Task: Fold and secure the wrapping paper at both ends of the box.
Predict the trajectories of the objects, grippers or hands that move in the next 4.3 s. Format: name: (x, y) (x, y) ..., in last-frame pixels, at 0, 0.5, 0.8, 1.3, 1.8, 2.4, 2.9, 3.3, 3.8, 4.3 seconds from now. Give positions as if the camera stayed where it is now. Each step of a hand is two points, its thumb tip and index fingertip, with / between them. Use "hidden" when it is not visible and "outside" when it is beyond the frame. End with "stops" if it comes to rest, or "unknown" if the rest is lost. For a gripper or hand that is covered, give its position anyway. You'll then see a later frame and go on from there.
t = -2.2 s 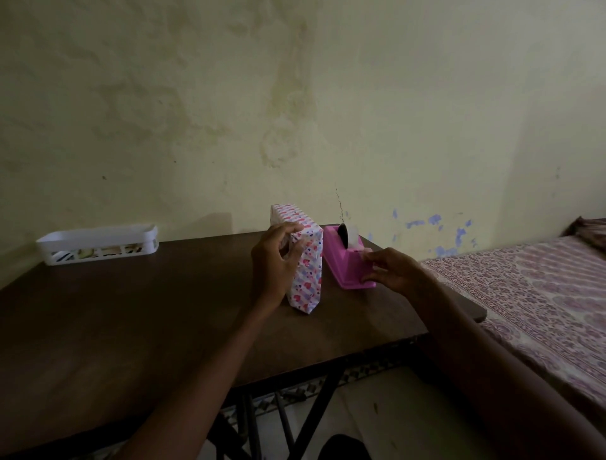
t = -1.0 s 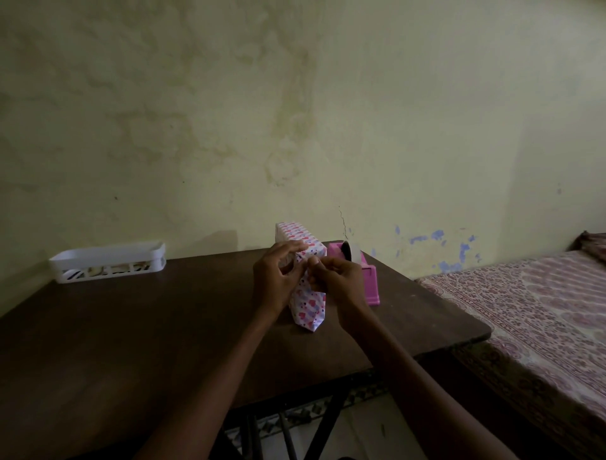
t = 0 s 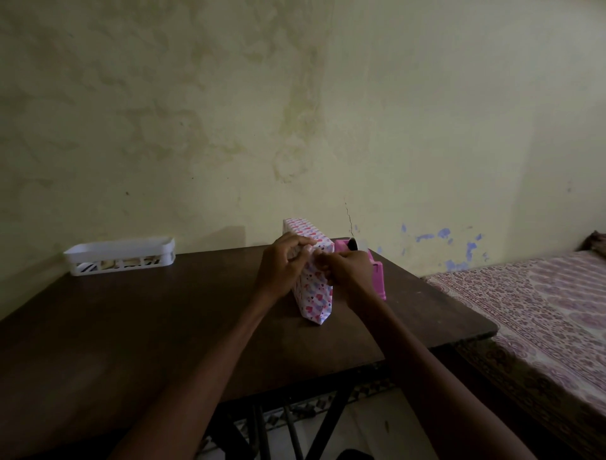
box wrapped in heart-patterned paper: (311, 271) (310, 270) (311, 273) (313, 272) (294, 270) (270, 274) stops
left hand: (308, 245)/(312, 241) (303, 247)/(313, 242) (314, 250)/(312, 244) (311, 265)/(312, 248) (286, 246)/(271, 230) (256, 291)/(255, 291) (262, 256)/(266, 239) (269, 250)/(272, 239) (266, 235)/(271, 232) (275, 251)/(275, 241)
right hand: (319, 255)/(321, 263) (316, 257)/(324, 275) (316, 263)/(334, 279) (318, 286)/(337, 272) (312, 301)/(319, 282) (291, 263)/(282, 242) (275, 261)/(273, 243) (276, 261)/(277, 247) stops

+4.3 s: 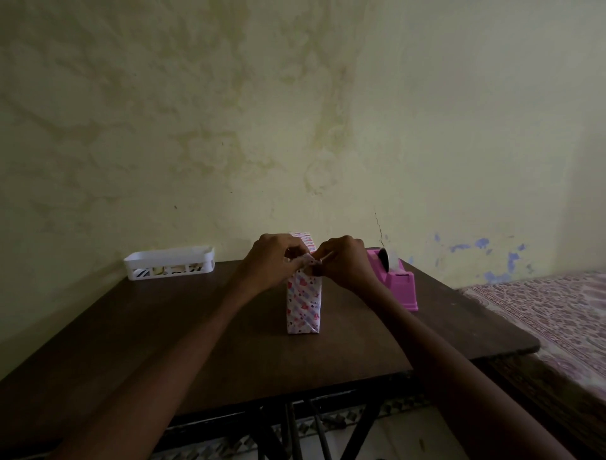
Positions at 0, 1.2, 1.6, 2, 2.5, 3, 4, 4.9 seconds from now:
box wrapped in heart-patterned paper: (304, 285) (303, 285) (302, 284) (301, 285) (301, 286) (301, 286) (301, 280) (340, 276)
left hand: (309, 260)/(309, 251) (304, 259)/(303, 252) (300, 264)/(301, 255) (298, 271)/(300, 262) (295, 280)/(300, 268) (299, 262)/(294, 252) (300, 269)/(292, 250) (344, 265)/(332, 247)
right hand: (309, 270)/(312, 259) (317, 262)/(313, 259) (312, 267)/(308, 258) (313, 266)/(312, 259) (310, 269)/(313, 263) (305, 271)/(311, 263) (303, 273)/(321, 250) (389, 257)/(388, 254)

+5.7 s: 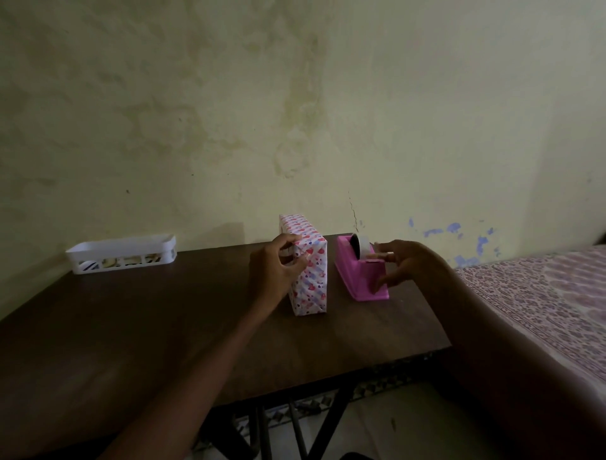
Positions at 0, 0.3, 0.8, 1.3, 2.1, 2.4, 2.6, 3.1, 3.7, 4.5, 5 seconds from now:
left hand: (308, 255)/(295, 235) (308, 255)/(294, 234) (307, 255)/(295, 234) (308, 255)/(295, 235) (308, 255)/(295, 236) (308, 254)/(296, 236) (309, 253)/(295, 235) (306, 255)/(298, 236) (308, 228)/(304, 223) (312, 230)/(309, 226) (318, 228)/(311, 223)
right hand: (373, 273)/(371, 256) (368, 252)/(368, 255) (373, 262)/(372, 260) (371, 272)/(370, 268) (352, 266)/(344, 270) (341, 263)/(334, 269) (327, 256)/(331, 243) (310, 254)/(323, 206) (313, 250)/(314, 220) (340, 230)/(328, 225) (326, 229)/(320, 211)

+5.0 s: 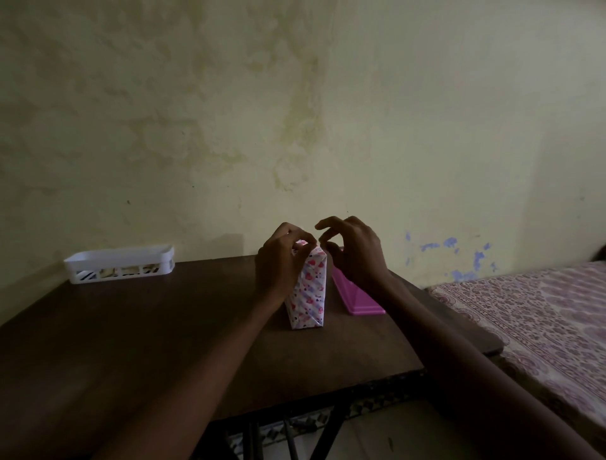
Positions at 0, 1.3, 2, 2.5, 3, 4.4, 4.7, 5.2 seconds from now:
left hand: (316, 242)/(309, 237) (309, 253)/(308, 243) (307, 268)/(310, 257) (297, 263)/(304, 257) (302, 257)/(296, 248) (303, 266)/(294, 255) (300, 267)/(295, 255) (300, 271)/(294, 257)
right hand: (324, 243)/(318, 225) (309, 260)/(334, 212) (318, 258)/(346, 230) (311, 262)/(346, 227) (319, 262)/(345, 219) (312, 269)/(331, 252) (307, 267)/(331, 249) (306, 265)/(333, 251)

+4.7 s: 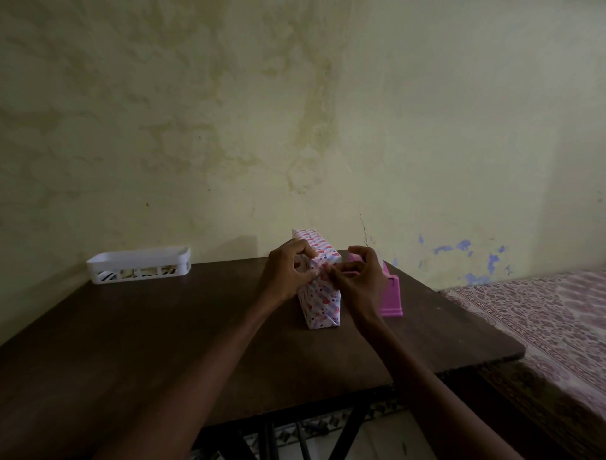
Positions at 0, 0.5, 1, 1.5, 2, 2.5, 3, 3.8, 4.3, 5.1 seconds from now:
box wrapped in heart-patterned paper: (318, 281) (318, 281) (318, 281) (318, 280) (317, 273) (289, 288) (288, 285) (288, 282) (275, 282) (274, 299)
left hand: (319, 269)/(314, 257) (318, 272)/(313, 259) (320, 272)/(314, 259) (316, 272)/(314, 258) (300, 279)/(312, 254) (258, 268)/(245, 285) (242, 285)/(232, 282) (235, 274)/(225, 272) (221, 282)/(200, 271) (236, 291)/(205, 285)
right hand: (325, 269)/(349, 252) (324, 267)/(351, 253) (320, 263)/(339, 254) (326, 278)/(331, 245) (300, 295)/(337, 257) (295, 323)/(291, 283) (330, 302)/(342, 265) (328, 288)/(331, 271) (314, 303)/(324, 278) (314, 297)/(324, 280)

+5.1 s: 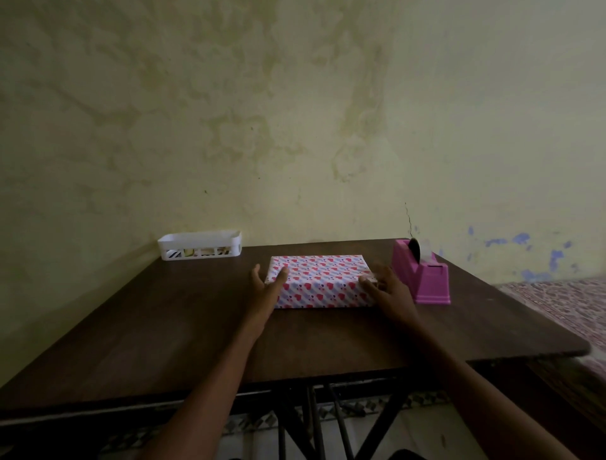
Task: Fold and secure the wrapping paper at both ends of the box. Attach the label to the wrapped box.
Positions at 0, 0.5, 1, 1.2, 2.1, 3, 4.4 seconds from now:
pink tape dispenser: (421, 272) (421, 272) (421, 272) (421, 272) (439, 268) (445, 267) (445, 267)
left hand: (288, 270)/(259, 264) (304, 294)/(266, 264) (332, 293)/(322, 259) (381, 298)/(373, 265) (422, 298)/(409, 291) (362, 270)/(357, 255) (197, 286)/(186, 277)
right hand: (361, 280)/(371, 265) (359, 289)/(371, 268) (383, 272)/(388, 265) (413, 274)/(449, 254) (448, 279)/(471, 266) (392, 264)/(394, 264) (228, 255)/(225, 241)

